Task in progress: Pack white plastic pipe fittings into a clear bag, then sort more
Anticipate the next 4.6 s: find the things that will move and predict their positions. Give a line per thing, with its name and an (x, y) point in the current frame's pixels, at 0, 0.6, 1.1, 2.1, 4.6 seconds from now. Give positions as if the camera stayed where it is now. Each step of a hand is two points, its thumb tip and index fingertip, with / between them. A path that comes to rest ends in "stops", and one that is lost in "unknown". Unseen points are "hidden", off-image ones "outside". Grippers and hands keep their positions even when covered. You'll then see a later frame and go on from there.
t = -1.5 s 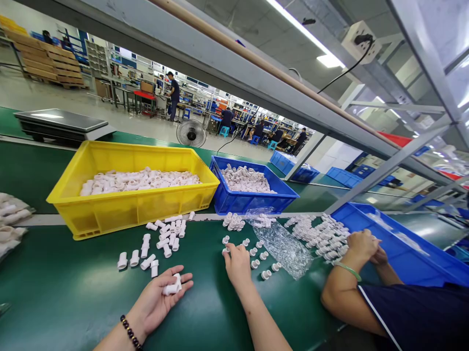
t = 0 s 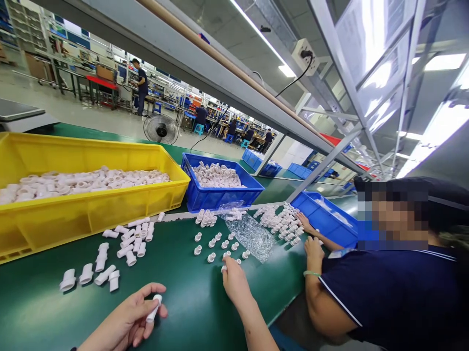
white plastic pipe fitting: (154, 308) (161, 306) (205, 272) stops
left hand: (163, 295)/(165, 291) (161, 295)/(160, 306) (163, 291)/(163, 296) (117, 269)/(109, 243) (128, 259)/(139, 263)
right hand: (229, 269)/(223, 262) (162, 317)/(154, 306) (209, 272)/(206, 271) (129, 256)/(127, 242) (169, 245)/(166, 241)

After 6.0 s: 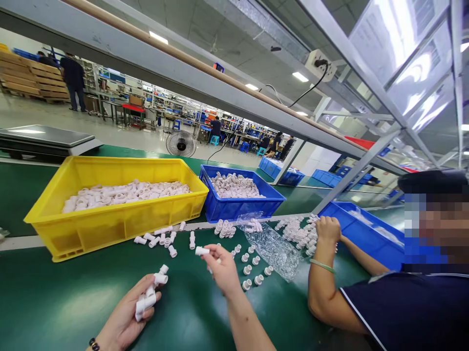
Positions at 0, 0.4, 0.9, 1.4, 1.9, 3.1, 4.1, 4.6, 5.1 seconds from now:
white plastic pipe fitting: (202, 252) (245, 234) hidden hidden hidden hidden hidden hidden hidden
white plastic pipe fitting: (210, 267) (223, 255) (237, 243) (247, 233) hidden hidden hidden hidden hidden
white plastic pipe fitting: hidden hidden hidden hidden (163, 282) (187, 271) (207, 255) stops
right hand: (205, 253)/(204, 249) (243, 228)/(244, 229) (245, 221)/(246, 221) (242, 225)/(243, 223) (230, 241)/(230, 240) (186, 280)/(183, 259) (209, 255)/(207, 249) (210, 258)/(204, 257) (211, 252)/(209, 254)

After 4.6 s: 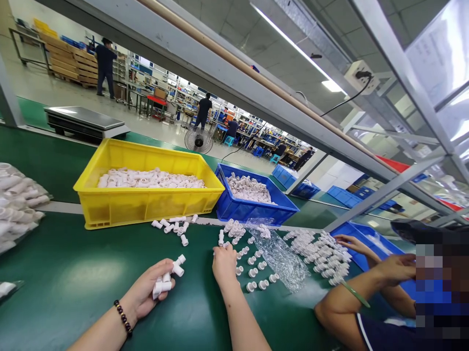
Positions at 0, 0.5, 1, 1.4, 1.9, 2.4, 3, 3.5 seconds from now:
handful of white pipe fittings: (165, 281) (165, 282) (165, 285) (166, 288) (165, 285) (164, 288) (164, 295) (164, 291)
white plastic pipe fitting: (178, 270) (178, 271) (179, 274) (185, 275) (226, 251) (220, 265) stops
white plastic pipe fitting: (180, 260) (180, 261) (182, 263) (183, 264) (181, 263) (183, 267) (190, 276) (189, 269)
left hand: (176, 263)/(174, 269) (175, 262)/(174, 268) (177, 265)/(175, 271) (180, 267)/(177, 276) (177, 264)/(174, 270) (178, 266)/(174, 272) (180, 273)/(180, 274) (178, 271)/(180, 273)
right hand: (218, 254)/(213, 252) (221, 249)/(218, 250) (195, 267)/(196, 256) (182, 281)/(183, 275) (229, 251)/(227, 248) (223, 261)/(221, 259) (188, 279)/(186, 275) (194, 271)/(187, 265)

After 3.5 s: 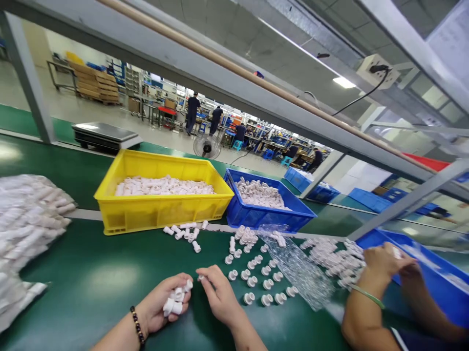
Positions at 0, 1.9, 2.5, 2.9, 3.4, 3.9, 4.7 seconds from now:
handful of white pipe fittings: (176, 299) (175, 293) (178, 308) (178, 310) (177, 309) (178, 314) (178, 309)
white plastic pipe fitting: hidden (188, 274) (202, 271) (206, 278) (235, 245) stops
left hand: (189, 279)/(192, 282) (189, 275)/(190, 273) (195, 281)/(195, 288) (197, 284)/(193, 297) (195, 283)/(194, 296) (198, 290)/(200, 298) (194, 287)/(196, 295)
right hand: (205, 280)/(198, 274) (226, 234)/(230, 230) (203, 275)/(202, 263) (213, 272)/(210, 269) (238, 244)/(234, 242) (206, 288)/(206, 275) (209, 292)/(207, 286)

